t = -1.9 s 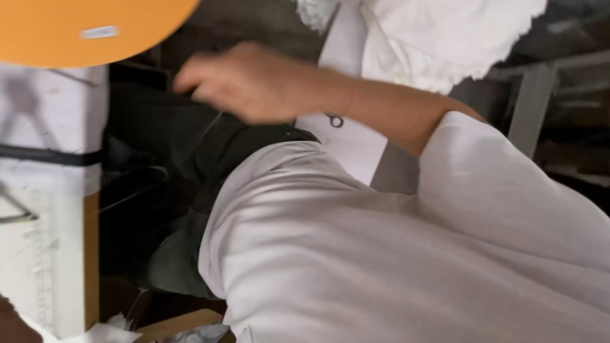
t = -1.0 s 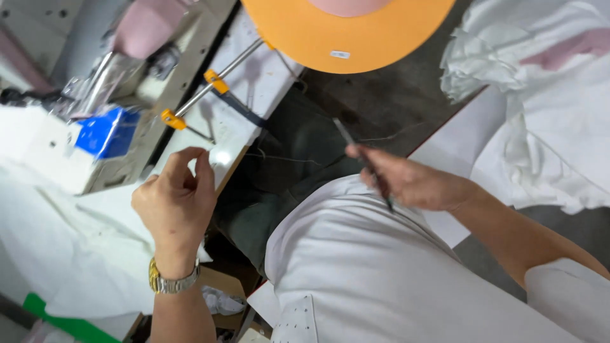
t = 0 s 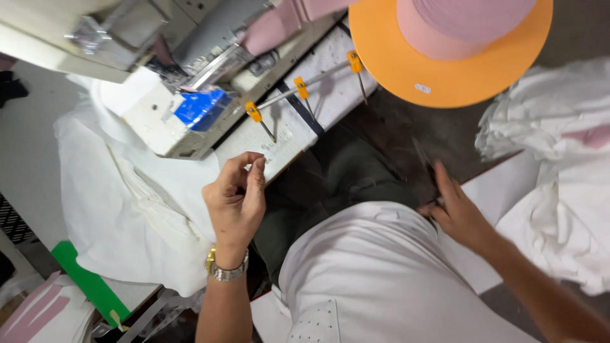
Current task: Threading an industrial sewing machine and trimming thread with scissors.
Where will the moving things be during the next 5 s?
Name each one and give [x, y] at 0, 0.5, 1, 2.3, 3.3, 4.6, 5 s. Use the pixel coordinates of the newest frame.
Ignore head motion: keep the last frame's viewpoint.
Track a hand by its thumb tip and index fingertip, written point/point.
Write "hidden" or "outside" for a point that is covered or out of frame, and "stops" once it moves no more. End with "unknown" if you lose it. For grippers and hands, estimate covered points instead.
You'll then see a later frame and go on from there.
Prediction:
metal scissors: [428, 173] [440, 215] hidden hidden hidden hidden hidden
thin white sewing thread: [267, 158] [238, 165] [214, 165] [196, 144] [154, 73] [160, 82] [162, 82]
left hand: [258, 164]/[264, 160] [226, 166]/[234, 162] [195, 162]/[206, 168] [158, 109]/[164, 117] [157, 76]/[154, 84] [141, 77]/[127, 68] [154, 82]/[141, 72]
right hand: [430, 201]/[436, 157] [447, 227]/[445, 215] [216, 171]/[218, 162] [175, 119]/[177, 125] [160, 71]/[149, 70] [166, 68]/[159, 68] [163, 70]/[158, 71]

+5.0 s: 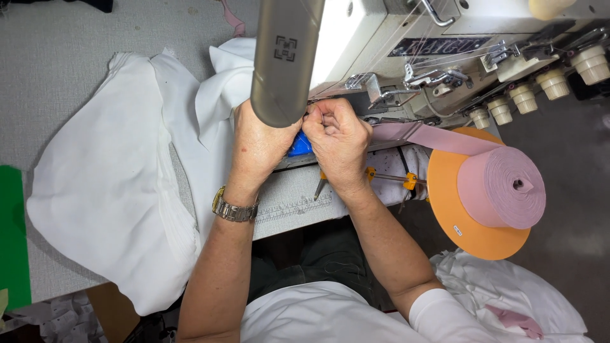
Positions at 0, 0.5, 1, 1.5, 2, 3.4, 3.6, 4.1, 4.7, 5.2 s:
left hand: [298, 112]/[290, 98] [305, 105]/[302, 110] [300, 107]/[295, 123] [301, 110]/[293, 111] [297, 115]/[294, 116] [301, 108]/[299, 114] [296, 113]/[293, 115] [292, 134]/[262, 93] [302, 107]/[293, 110] [298, 109]/[295, 103]
right hand: [316, 111]/[315, 110] [321, 114]/[315, 111] [317, 118]/[319, 121] [318, 116]/[317, 115] [316, 113]/[318, 107] [312, 116]/[316, 109] [314, 112]/[316, 108] [313, 113]/[317, 106] [318, 132]/[331, 119] [311, 122]/[328, 106]

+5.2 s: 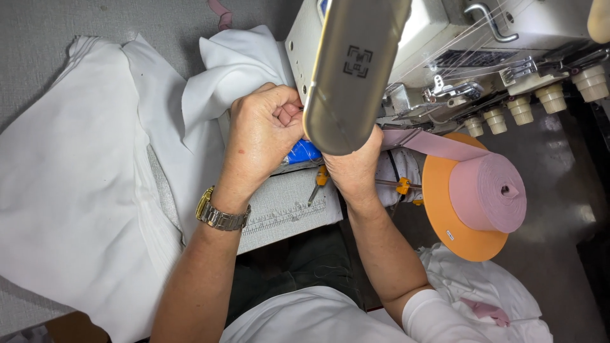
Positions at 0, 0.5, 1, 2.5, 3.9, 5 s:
thin white sewing thread: hidden [312, 116] [313, 114] [309, 148] [305, 143] [307, 148]
left hand: [306, 116]/[303, 110] [299, 113]/[303, 113] [306, 111]/[304, 111] [300, 114]/[308, 107] [311, 114]/[303, 119] [318, 113]/[301, 122]
right hand: [315, 129]/[334, 112] [320, 115]/[325, 107] [311, 123]/[317, 118] [316, 113]/[317, 115] [317, 131]/[322, 116] [319, 124]/[327, 117]

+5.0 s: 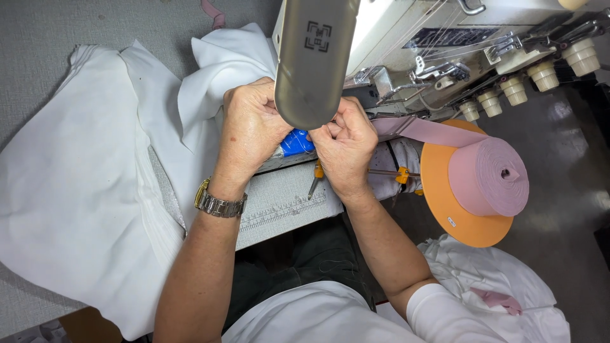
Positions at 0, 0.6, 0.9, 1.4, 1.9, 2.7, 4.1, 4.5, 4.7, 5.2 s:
metal scissors: hidden hidden hidden [428, 311] [381, 333] hidden [391, 299] hidden hidden hidden
thin white sewing thread: [300, 140] [301, 137] [325, 146] [375, 241] [351, 228] hidden [318, 216] [330, 207] [356, 212] [327, 157]
left hand: [308, 105]/[293, 115] [300, 105]/[298, 97] [298, 146]/[301, 148] [371, 220]/[374, 218] [314, 217]/[315, 221] [307, 216]/[301, 209] [311, 218]/[313, 218] [324, 207]/[329, 213] [351, 206]/[348, 215] [315, 150]/[311, 146]
right hand: [311, 116]/[318, 108] [322, 109]/[322, 114] [358, 143]/[349, 148] [385, 241]/[382, 248] [387, 318]/[389, 306] unknown

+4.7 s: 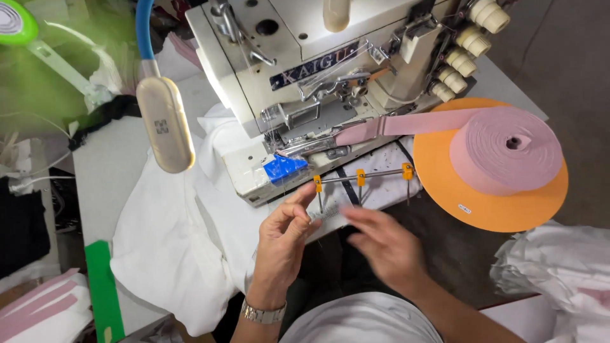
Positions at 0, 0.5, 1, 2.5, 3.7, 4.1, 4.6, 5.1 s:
thin white sewing thread: [313, 218] [273, 178] [268, 147] [274, 155] hidden hidden hidden hidden
left hand: [306, 213]/[305, 222] [260, 175]/[260, 172] [255, 146]/[255, 148] [256, 144]/[254, 143] [260, 144]/[262, 149] [260, 147]/[258, 156] [258, 144]/[258, 147] [266, 141]/[259, 146]
right hand: [353, 244]/[351, 218] [280, 180]/[280, 177] [283, 141]/[279, 139] [281, 142]/[279, 139] [281, 144]/[283, 142] [278, 143]/[286, 142] [284, 143]/[284, 147] [289, 146]/[290, 147]

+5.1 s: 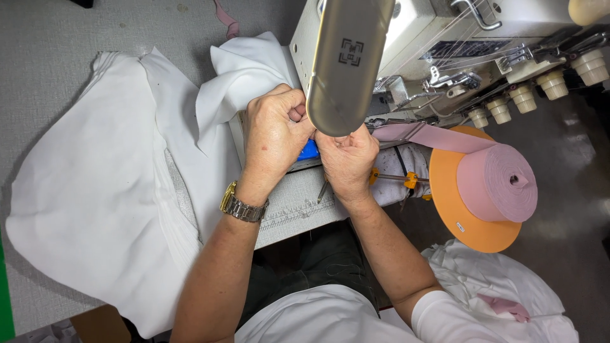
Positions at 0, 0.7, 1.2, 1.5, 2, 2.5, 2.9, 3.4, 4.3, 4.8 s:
left hand: [318, 113]/[309, 116] [312, 112]/[311, 110] [309, 111]/[309, 110] [305, 112]/[306, 111] [308, 113]/[311, 109] [306, 113]/[308, 112] [306, 112]/[309, 109] [305, 112]/[309, 108] [315, 113]/[317, 118] [314, 112]/[306, 117]
right hand: [324, 124]/[329, 126] [324, 126]/[334, 118] [322, 121]/[334, 107] [322, 120]/[335, 105] [321, 113]/[326, 101] [320, 118]/[324, 113] [319, 111]/[320, 106] [324, 113]/[324, 109] [325, 122]/[334, 105] [323, 121]/[331, 123]

